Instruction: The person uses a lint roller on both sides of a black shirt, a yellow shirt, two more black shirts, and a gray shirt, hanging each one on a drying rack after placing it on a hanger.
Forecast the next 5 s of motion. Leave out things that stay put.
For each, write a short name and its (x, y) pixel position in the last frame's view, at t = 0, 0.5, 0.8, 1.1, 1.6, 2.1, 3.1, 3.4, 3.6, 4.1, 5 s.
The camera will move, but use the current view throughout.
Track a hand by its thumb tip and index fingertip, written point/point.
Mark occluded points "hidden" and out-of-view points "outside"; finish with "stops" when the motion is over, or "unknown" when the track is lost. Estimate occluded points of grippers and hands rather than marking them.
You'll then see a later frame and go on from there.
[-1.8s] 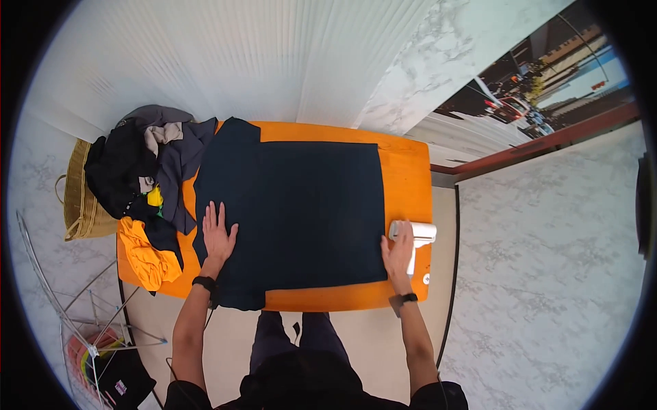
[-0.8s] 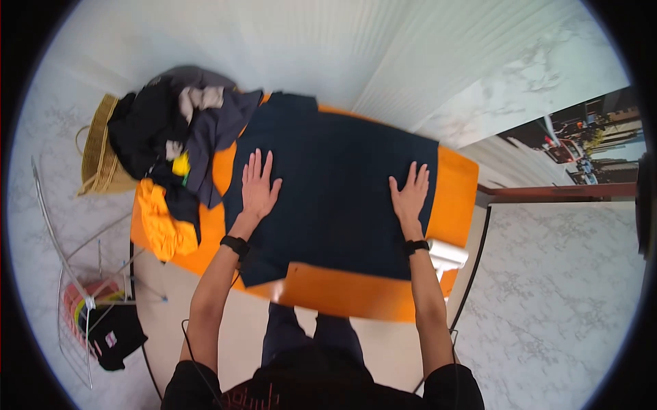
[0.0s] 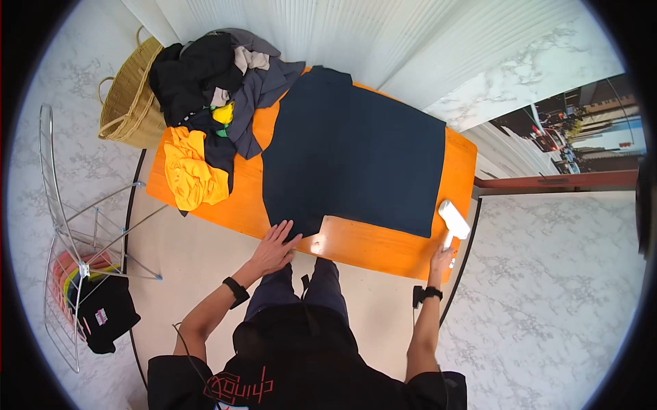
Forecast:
dark navy T-shirt: (349, 156) (349, 156) (349, 156) (349, 156) (349, 156) (349, 156) (349, 156) (357, 158) (362, 157) (379, 151) (379, 185)
white lint roller: (453, 222) (294, 216) (295, 227) (302, 254) (294, 224) (295, 244) (303, 260) (434, 221) (453, 214) stops
left hand: (293, 255)/(300, 235) (257, 210)/(261, 189) (254, 212)/(262, 193) (253, 212)/(262, 193) (250, 209)/(266, 195) unknown
right hand: (440, 243)/(445, 249) (301, 253)/(311, 249) (299, 262)/(309, 260) (307, 287)/(317, 285) (283, 257)/(298, 254) (289, 278)/(302, 276) (312, 292)/(322, 287) (423, 248)/(428, 253) (443, 235)/(446, 241) (338, 179)/(348, 167) (295, 205)/(313, 198)

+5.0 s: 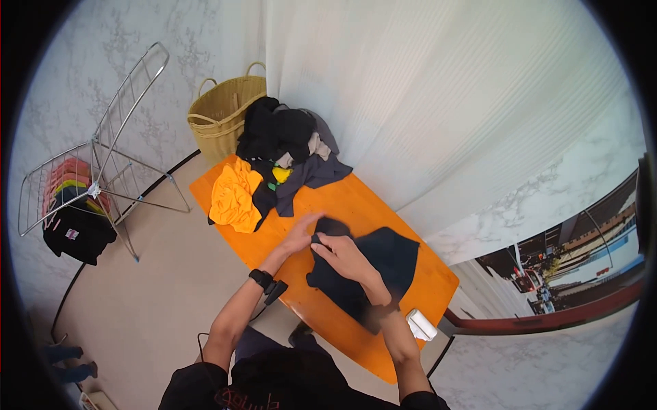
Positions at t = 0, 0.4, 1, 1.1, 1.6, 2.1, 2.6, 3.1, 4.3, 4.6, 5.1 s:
dark navy T-shirt: (368, 272) (234, 257) (105, 201) (104, 194) (123, 172) (122, 160) (140, 174) (136, 172) (142, 169) stops
bunch of wooden hangers: hidden hidden hidden hidden (238, 130) (238, 130) (238, 130) (232, 117) (232, 124) (235, 134) (232, 125)
left hand: (316, 226)/(315, 207) (164, 217)/(187, 220) (88, 210)/(92, 198) (92, 218)/(95, 211) (90, 183)/(89, 193) (101, 178)/(103, 175) (105, 186)/(106, 187) (110, 179)/(109, 186) (115, 177)/(115, 182) (115, 186)/(117, 188) (117, 183)/(120, 182)
right hand: (316, 244)/(327, 248) (180, 185)/(199, 205) (80, 168)/(93, 168) (88, 164)/(102, 165) (149, 144)/(154, 151) (216, 129)/(219, 132) (227, 151)/(229, 152) (228, 121)/(228, 125) (246, 117)/(251, 120) (242, 130)/(249, 133) (240, 135)/(246, 137)

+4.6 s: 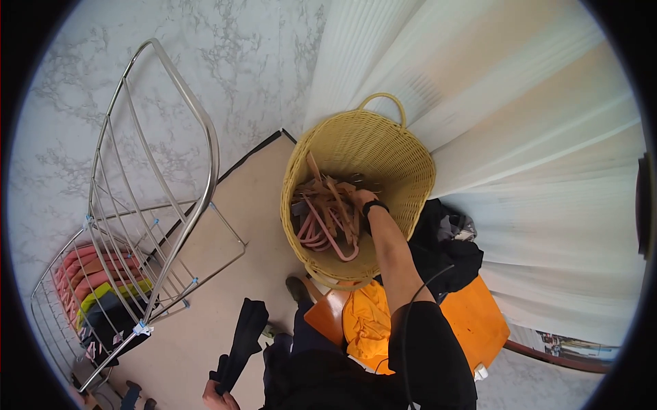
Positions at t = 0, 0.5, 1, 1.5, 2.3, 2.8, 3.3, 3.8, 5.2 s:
dark navy T-shirt: (242, 343) (238, 338) (232, 328) (218, 311) (240, 317) (215, 306) (214, 310) (226, 307) (225, 296)
pink plastic hanger: (330, 228) (330, 228) (330, 228) (330, 228) (334, 210) (343, 221) (359, 219) (346, 210) (350, 222)
bunch of wooden hangers: (337, 203) (337, 197) (352, 192) (324, 190) stops
left hand: (223, 389)/(221, 382) (220, 382)/(220, 374) (201, 357)/(202, 358) (199, 345)/(200, 345) (206, 345)/(206, 346) (190, 339)/(191, 340) (190, 334)/(191, 336) (196, 335)/(197, 337) (199, 326)/(200, 327)
right hand: (346, 195)/(352, 193) (347, 207)/(353, 207) (346, 197)/(357, 188) (342, 191)/(353, 196) (345, 201)/(344, 205) (355, 206)/(353, 206) (368, 214)/(366, 215) (357, 209)/(358, 212) (360, 210)/(355, 212)

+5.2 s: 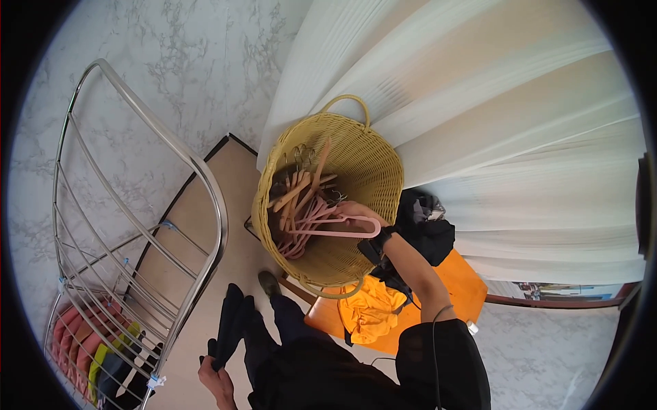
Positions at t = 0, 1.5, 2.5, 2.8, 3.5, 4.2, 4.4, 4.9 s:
dark navy T-shirt: (230, 326) (227, 326) (222, 348) (223, 359) (230, 339) (237, 348) (237, 345) (239, 332)
pink plastic hanger: (334, 224) (350, 239) (348, 226) (374, 253) (361, 239) (329, 229) stops
wooden hanger: (316, 182) (316, 182) (316, 182) (316, 182) (316, 182) (316, 182) (315, 172) (333, 176)
left hand: (217, 363)/(218, 364) (214, 362)/(216, 362) (210, 377)/(208, 375) (212, 382)/(209, 378) (217, 373)/(215, 371) (228, 381)/(227, 379) (231, 382)/(229, 373) (231, 369)/(230, 367)
right hand: (335, 209)/(330, 212) (358, 217)/(361, 223) (349, 192)/(345, 185) (388, 220)/(382, 208) (369, 216)/(367, 218) (316, 186)/(323, 184) (307, 186)/(316, 184) (324, 181)/(327, 183)

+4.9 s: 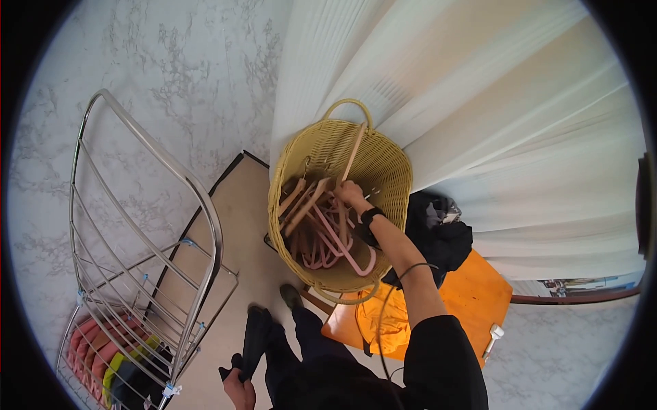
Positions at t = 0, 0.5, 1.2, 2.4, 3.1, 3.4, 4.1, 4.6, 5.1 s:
dark navy T-shirt: (253, 343) (248, 337) (254, 348) (250, 345) (250, 335) (247, 342) (252, 346) (260, 367) outside
pink plastic hanger: (344, 241) (344, 241) (344, 241) (344, 241) (344, 241) (331, 218) (347, 209) (463, 300) (504, 381)
wooden hanger: (342, 184) (342, 195) (344, 193) (348, 176) (313, 171) (312, 181) stops
left hand: (243, 379)/(243, 377) (243, 379)/(242, 376) (247, 380)/(246, 379) (249, 375)/(248, 372) (249, 373)/(247, 371) (249, 377)/(247, 375) (246, 378)/(245, 375) (263, 389)/(258, 382) outside
right hand: (334, 191)/(338, 192) (334, 199)/(334, 204) (339, 188)/(338, 206) (344, 174)/(345, 181) (306, 175)/(315, 169) (330, 190)/(337, 189) (350, 205)/(359, 198) (471, 344)/(468, 324) (477, 367)/(465, 357)

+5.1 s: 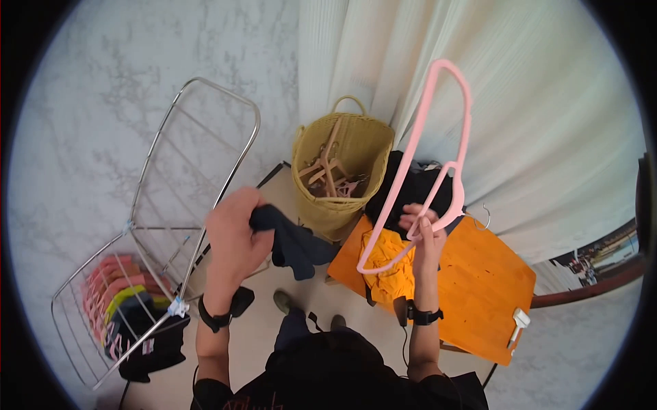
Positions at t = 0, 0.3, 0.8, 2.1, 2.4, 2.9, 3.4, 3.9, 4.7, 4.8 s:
dark navy T-shirt: (293, 244) (360, 286) (417, 348) (435, 371) (453, 375) (449, 352) (441, 337) (424, 355) (399, 349) (390, 337)
pink plastic hanger: (426, 179) (482, 238) (573, 306) (590, 370) hidden (599, 343) (592, 320) (598, 341) (522, 381) (511, 404)
left hand: (262, 226)/(256, 209) (339, 231)/(329, 223) (424, 283)/(422, 279) (444, 331)/(439, 337) (479, 331)/(472, 344) (464, 284)/(485, 303) (430, 280)/(448, 294) (428, 290)/(431, 301) (326, 302)/(300, 317) (301, 293)/(275, 304)
right hand: (428, 216)/(416, 211) (495, 227)/(474, 240) (582, 324)/(561, 345) (501, 282)/(484, 305) (495, 290)/(473, 311) (559, 320)/(535, 338) (562, 294)/(543, 313) (560, 310)/(535, 332) (462, 268)/(449, 290) (463, 270)/(453, 291)

